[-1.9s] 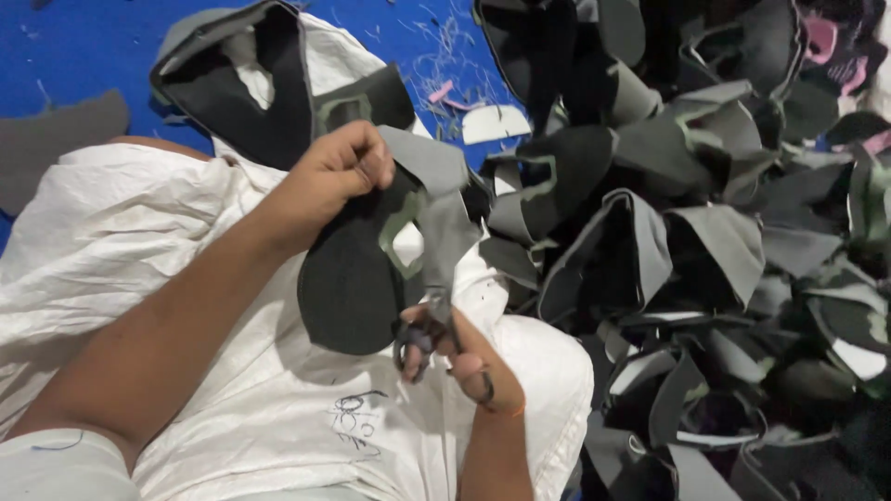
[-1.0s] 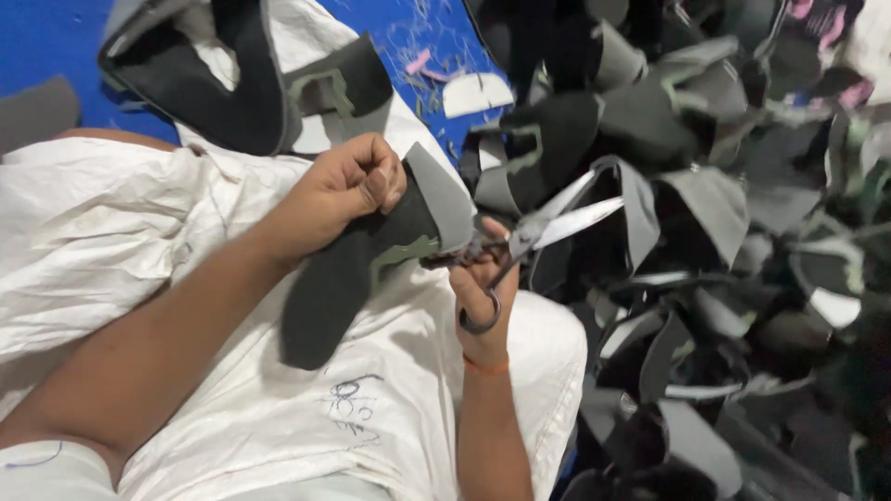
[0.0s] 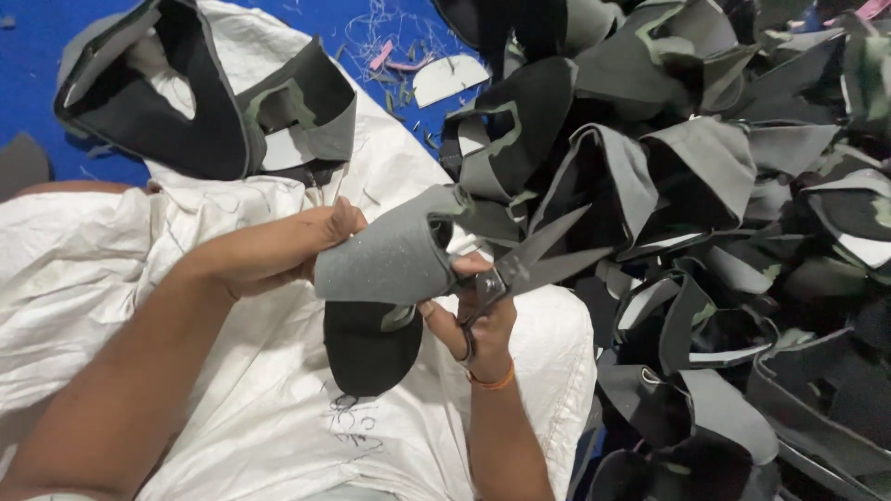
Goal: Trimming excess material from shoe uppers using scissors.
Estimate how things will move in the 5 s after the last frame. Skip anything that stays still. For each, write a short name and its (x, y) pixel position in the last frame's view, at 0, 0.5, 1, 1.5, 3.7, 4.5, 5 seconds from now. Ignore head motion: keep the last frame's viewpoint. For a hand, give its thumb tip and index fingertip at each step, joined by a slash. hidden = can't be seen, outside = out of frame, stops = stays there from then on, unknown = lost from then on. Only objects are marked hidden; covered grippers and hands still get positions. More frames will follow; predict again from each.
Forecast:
metal scissors: (507, 273) (490, 268) (426, 277) (417, 278) hidden (391, 299) (378, 287)
black and grey shoe upper: (383, 285) (299, 187) (314, 179) (316, 188) (413, 226) (261, 126) (263, 131)
left hand: (358, 210)/(368, 252) (357, 254)/(381, 172) (341, 258)/(355, 209) (331, 254)/(355, 198) (370, 325)/(387, 299) (247, 159)/(275, 114) (250, 159)/(265, 133)
right hand: (426, 305)/(457, 263) (438, 286)/(479, 243) (425, 347)/(400, 272) (422, 349)/(392, 274) unknown

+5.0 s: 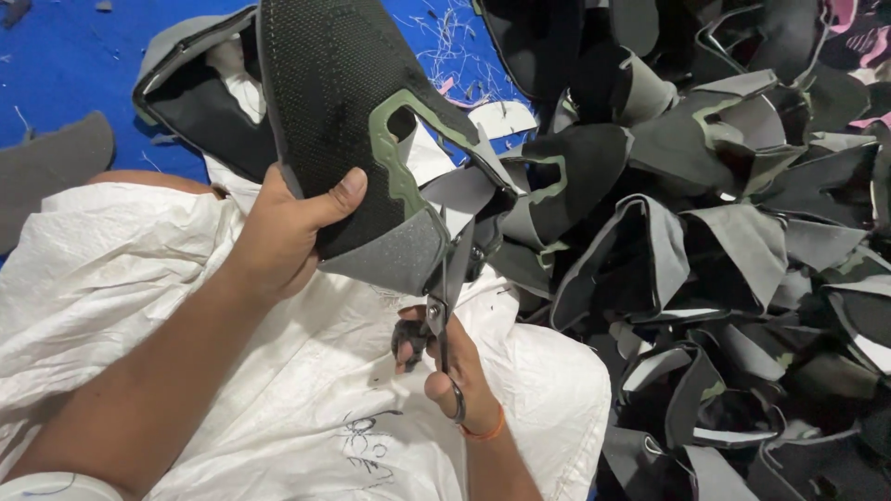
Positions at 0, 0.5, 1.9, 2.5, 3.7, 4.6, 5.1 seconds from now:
metal scissors: (437, 312) (451, 303) (432, 305) (530, 279) (585, 283) (615, 343) (534, 295)
black and grey shoe upper: (369, 153) (376, 165) (373, 154) outside hidden hidden hidden
black and grey shoe upper: (206, 95) (206, 95) (206, 95) (206, 95) (455, 51) (370, 176) (370, 176)
black and grey shoe upper: (403, 114) (403, 114) (403, 114) (403, 114) (494, 250) (505, 317) (494, 225)
left hand: (356, 177)/(367, 154) (395, 210)/(398, 162) (381, 207)/(374, 189) (328, 63)/(316, 53) (393, 130)/(414, 8) (543, 261)/(556, 273) (479, 237)/(469, 210)
right hand: (439, 385)/(407, 312) (422, 349)/(421, 305) (397, 362)/(412, 341) (479, 300)/(491, 279) (544, 295)/(557, 267) (541, 362)/(598, 297) (489, 304)/(515, 283)

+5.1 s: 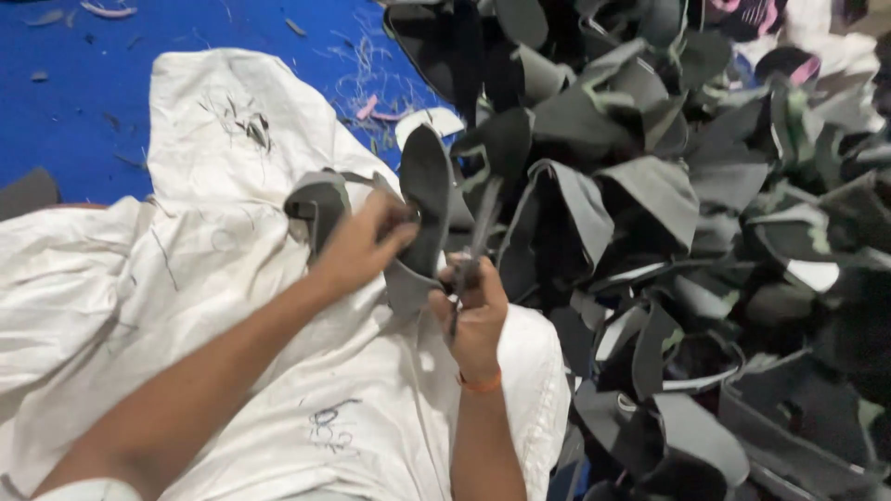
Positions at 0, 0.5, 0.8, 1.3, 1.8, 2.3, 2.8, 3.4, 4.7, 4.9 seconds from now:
metal scissors: (469, 270) (493, 264) (465, 282) (388, 304) (393, 299) (414, 293) (412, 296) (448, 308) (475, 209) (482, 209)
black and grey shoe upper: (323, 206) (323, 206) (323, 206) (323, 206) (323, 206) (256, 131) (236, 124) stops
black and grey shoe upper: (422, 216) (445, 188) (405, 189) (425, 207) (424, 207) (399, 216) (408, 219) (410, 157) (385, 161) (385, 173)
left hand: (410, 229)/(396, 206) (384, 273)/(359, 265) (361, 243)/(356, 239) (376, 232)/(374, 226) (375, 232)/(372, 227) (281, 143)/(282, 140) (367, 243)/(384, 202) (367, 195)/(364, 191) (390, 199)/(384, 184) (407, 186)/(386, 164)
right hand: (430, 288)/(450, 262) (444, 301)/(464, 261) (427, 319)/(445, 295) (427, 329)/(365, 326) (424, 323)/(368, 324) (410, 317)/(394, 315) (401, 319)/(391, 316) (400, 335)/(411, 310) (443, 231)/(451, 228) (446, 228)/(455, 227)

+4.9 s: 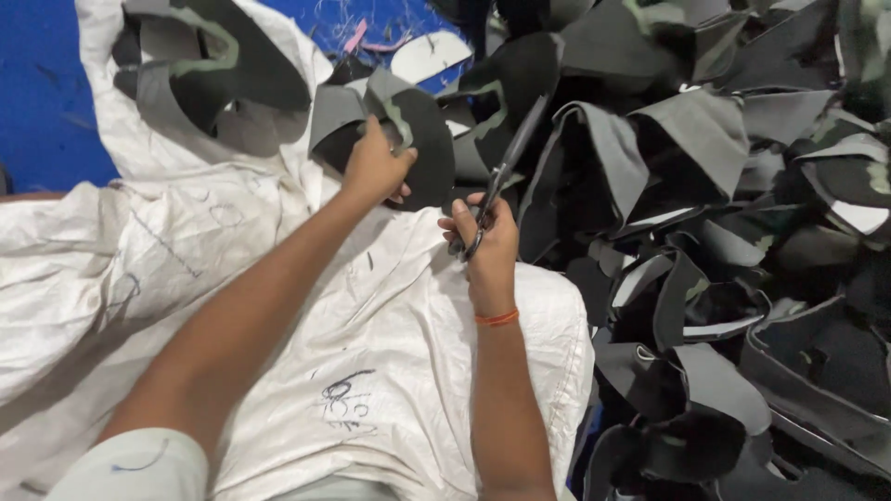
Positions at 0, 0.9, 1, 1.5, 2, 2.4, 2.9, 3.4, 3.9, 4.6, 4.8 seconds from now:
metal scissors: (497, 181) (516, 213) (518, 218) (527, 221) (528, 222) (519, 222) (451, 221) (390, 276) (387, 269) (398, 270) (403, 272)
black and grey shoe upper: (387, 136) (423, 220) (421, 219) (415, 206) (405, 226) (395, 229) (342, 245) (339, 240) (336, 239) (347, 233) (357, 229)
left hand: (412, 149)/(387, 121) (425, 217)/(418, 207) (416, 221)/(406, 215) (423, 227)/(411, 202) (341, 192)/(342, 196) (413, 230)/(416, 191) (368, 234)/(355, 230) (345, 189)/(342, 199) (352, 203)/(349, 210) (320, 172)/(281, 169) (355, 181)/(333, 168)
right hand: (457, 203)/(467, 200) (453, 236)/(451, 205) (450, 241)/(454, 217) (460, 233)/(464, 203) (444, 244)/(465, 230) (462, 240)/(459, 208) (408, 243)/(418, 230) (422, 286)/(390, 288) (411, 285)/(388, 299) (381, 305)/(383, 303) (380, 309)/(386, 301)

